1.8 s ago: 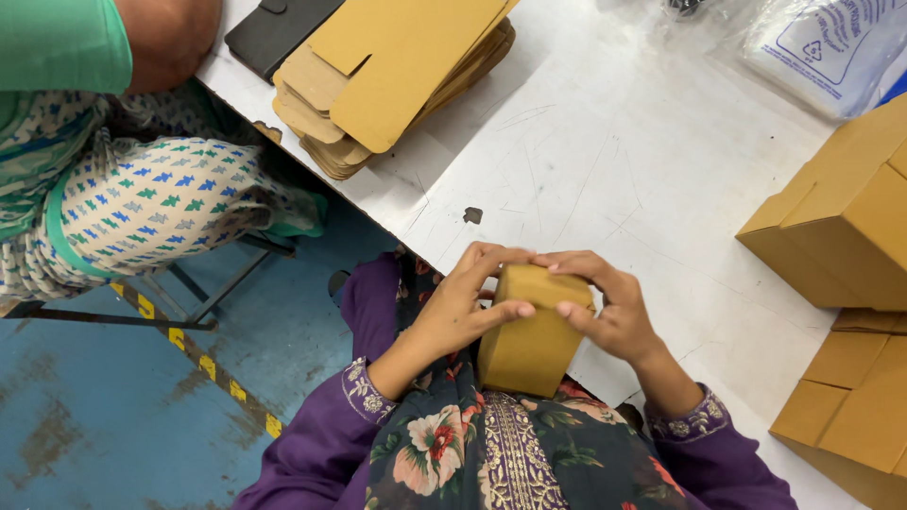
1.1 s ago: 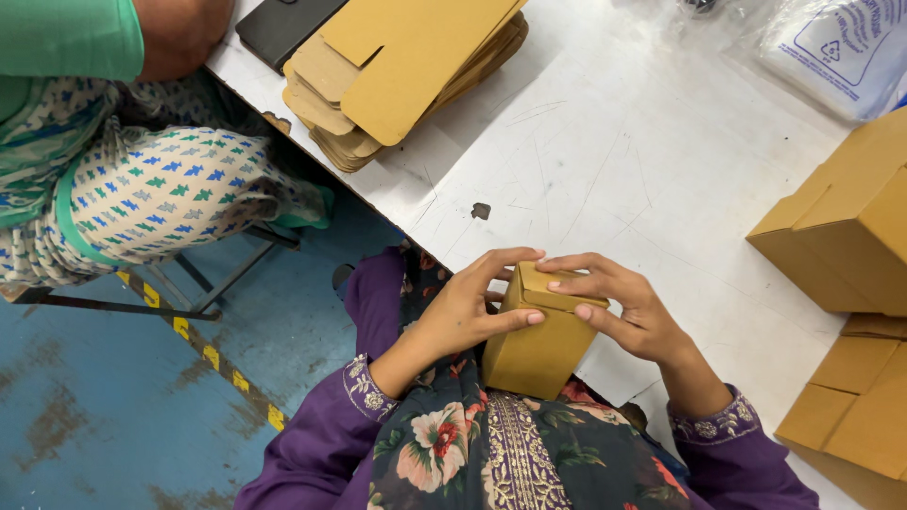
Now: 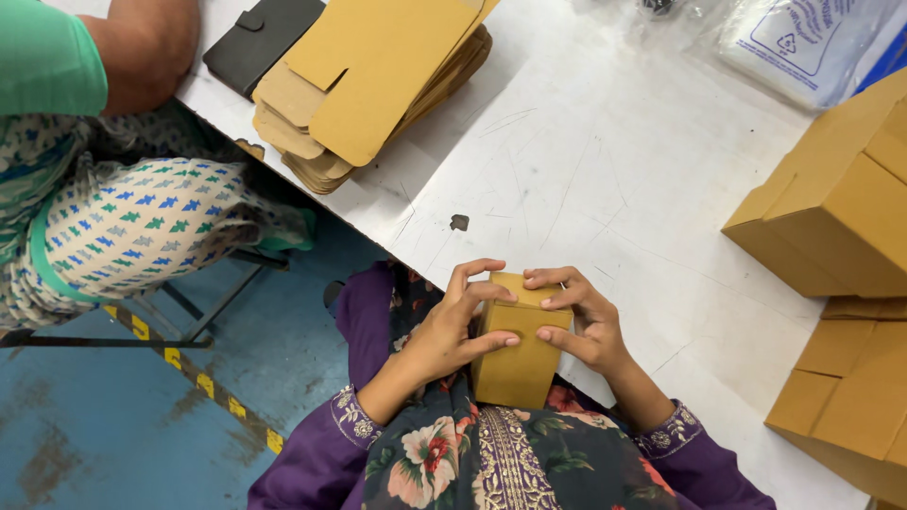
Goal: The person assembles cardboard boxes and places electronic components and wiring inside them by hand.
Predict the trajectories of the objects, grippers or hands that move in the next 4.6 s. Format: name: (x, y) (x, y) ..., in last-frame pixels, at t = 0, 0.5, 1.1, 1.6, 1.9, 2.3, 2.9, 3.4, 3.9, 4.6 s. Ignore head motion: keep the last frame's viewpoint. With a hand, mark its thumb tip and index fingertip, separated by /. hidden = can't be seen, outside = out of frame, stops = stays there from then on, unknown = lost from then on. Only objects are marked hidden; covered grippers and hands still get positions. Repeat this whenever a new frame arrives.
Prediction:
tan cardboard box: (520, 340) (494, 291) (530, 191) (520, 192) (519, 196) (518, 193) (520, 190) (499, 196) (503, 189) (522, 184)
bagged black electronic component with wire: hidden hidden outside outside outside (642, 125) (667, 181) (509, 184) (508, 179) (526, 189)
left hand: (515, 341)/(510, 293) (466, 250)/(452, 217) (506, 254)/(475, 176) (511, 242)/(482, 179) (514, 240)/(482, 180) (513, 245)/(481, 182) (508, 252)/(475, 190) stops
right hand: (541, 332)/(548, 308) (544, 291)/(561, 242) (537, 245)/(538, 195) (661, 17)/outside outside (625, 124)/(660, 111) (690, 163)/(674, 155) (496, 177)/(518, 162) (503, 167)/(515, 158) (623, 219)/(651, 174)

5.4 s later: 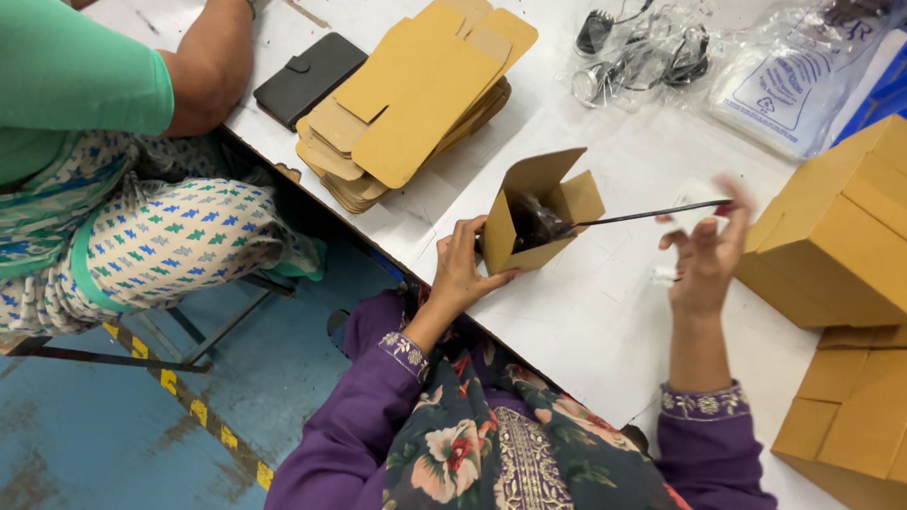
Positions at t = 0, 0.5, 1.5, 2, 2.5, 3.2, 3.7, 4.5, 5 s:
tan cardboard box: (536, 215) (531, 212) (530, 215) (529, 215) (523, 216) (538, 220) (533, 231) (532, 245) (527, 237)
bagged black electronic component with wire: (539, 224) (539, 213) (524, 228) (531, 224) (523, 219) (555, 234) (535, 234) hidden hidden
left hand: (519, 277)/(490, 218) (520, 276)/(493, 216) (519, 273)/(489, 214) (519, 277)/(489, 215) (517, 276)/(487, 215) (540, 219)/(524, 186) (528, 223)/(523, 188) (528, 272)/(518, 232) (527, 254)/(519, 218)
right hand: (692, 222)/(710, 187) (529, 222)/(560, 178) (583, 251)/(553, 231) (550, 208)/(555, 202) (557, 202)/(543, 188) (578, 221)/(557, 215) (555, 222)/(541, 195) (547, 269)/(551, 226) (550, 249)/(550, 237)

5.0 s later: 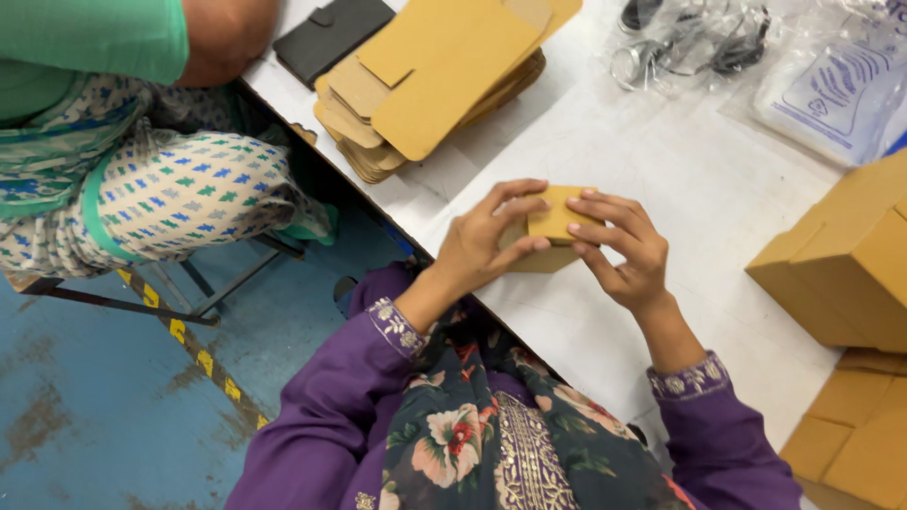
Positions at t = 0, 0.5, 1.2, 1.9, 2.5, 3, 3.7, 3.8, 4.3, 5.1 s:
tan cardboard box: (550, 227) (560, 233) (562, 242) (662, 269) (705, 253) (700, 283) (782, 325) (784, 324) (820, 341) (820, 341)
left hand: (548, 244)/(544, 205) (549, 267)/(545, 252) (564, 266)/(552, 199) (526, 236)/(524, 221) (528, 244)/(525, 232) stops
right hand: (572, 241)/(574, 229) (578, 255)/(577, 242) (554, 280)/(637, 235) (648, 306)/(674, 233) (687, 277)/(732, 242) (664, 297)/(720, 268) (743, 328)/(799, 316) (745, 326)/(799, 317) (721, 281)/(752, 247) (725, 223)/(768, 218)

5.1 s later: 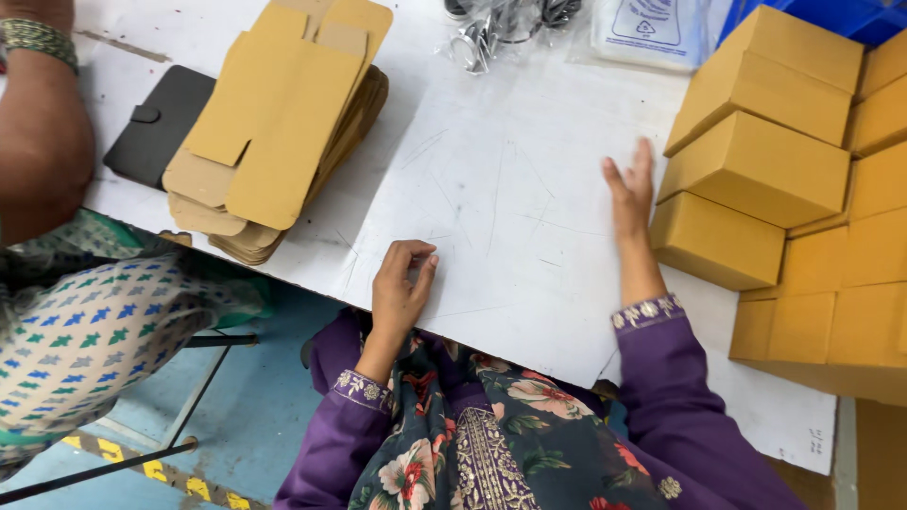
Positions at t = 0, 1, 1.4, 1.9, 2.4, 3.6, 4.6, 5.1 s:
tan foldable cardboard carton: (281, 111) (281, 111) (281, 111) (281, 111) (281, 111) (290, 124) outside (507, 70)
left hand: (435, 257)/(430, 250) (438, 254)/(435, 250) (438, 254)/(437, 249) (438, 249)/(436, 245) (437, 251)/(433, 249) (370, 251)/(346, 227) (274, 229)/(234, 198) (290, 217)/(249, 187)
right hand: (607, 158)/(644, 134) (667, 54)/(696, 44) (671, 50)/(710, 43) (630, 107)/(639, 89) (685, 277)/(648, 239) (394, 164)/(375, 161) outside (546, 91)/(539, 58)

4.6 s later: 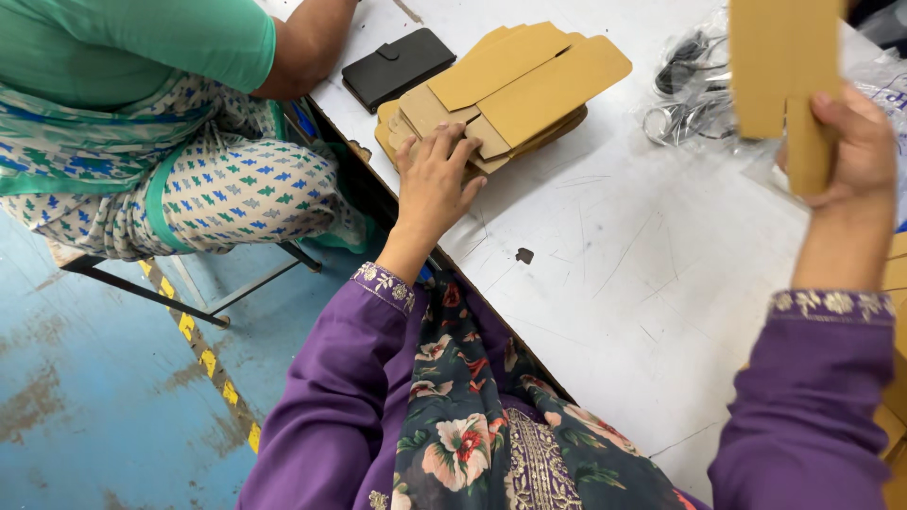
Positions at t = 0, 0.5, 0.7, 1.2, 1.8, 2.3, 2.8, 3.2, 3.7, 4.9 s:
tan foldable cardboard carton: (787, 71) (720, 173) (680, 239) (639, 258) (642, 263) (639, 277) (577, 363) (608, 353) (636, 319) (596, 341)
left hand: (481, 184)/(475, 144) (504, 182)/(496, 143) (570, 222)/(569, 184) (557, 231)/(552, 204) (606, 273)/(593, 231) (600, 265)/(585, 249) (562, 331)/(572, 286) (600, 321)/(594, 288) (605, 334)/(622, 316) (600, 332)/(608, 275)
right hand: (810, 114)/(789, 103) (764, 206)/(769, 178) (748, 269)/(756, 233) (722, 286)/(713, 256) (710, 298)/(703, 264) (697, 321)/(693, 272) (592, 380)/(618, 316) (627, 356)/(643, 329) (618, 398)/(663, 274) (616, 358)/(662, 287)

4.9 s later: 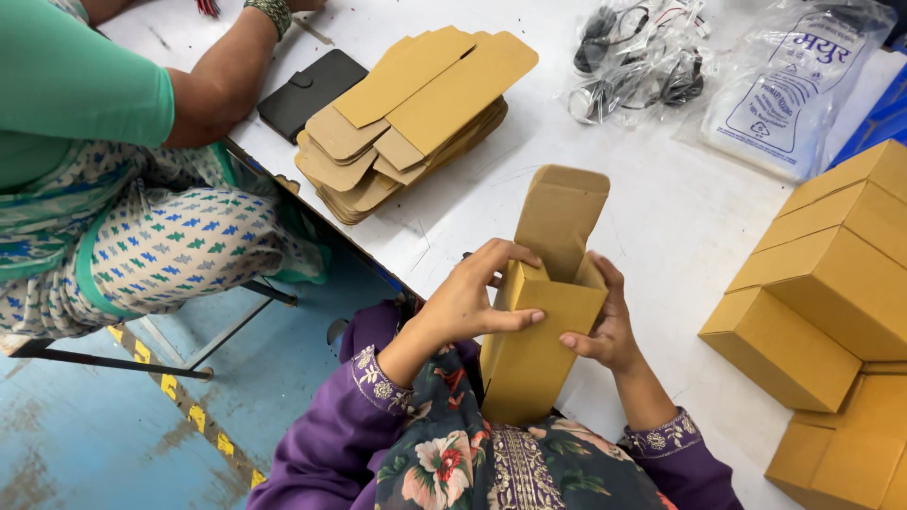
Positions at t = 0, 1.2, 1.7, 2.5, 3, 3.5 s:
tan foldable cardboard carton: (541, 323) (527, 331) (518, 328) (522, 324) (527, 329) (524, 332)
left hand: (536, 316)/(534, 258) (527, 304)/(525, 272) (521, 289)/(518, 266) (520, 345)/(532, 293) (537, 342)/(525, 285) (533, 333)/(527, 292)
right hand: (564, 335)/(594, 256) (548, 343)/(569, 267) (535, 346)/(579, 252) (522, 345)/(568, 257) (533, 331)/(565, 281) (536, 326)/(559, 292)

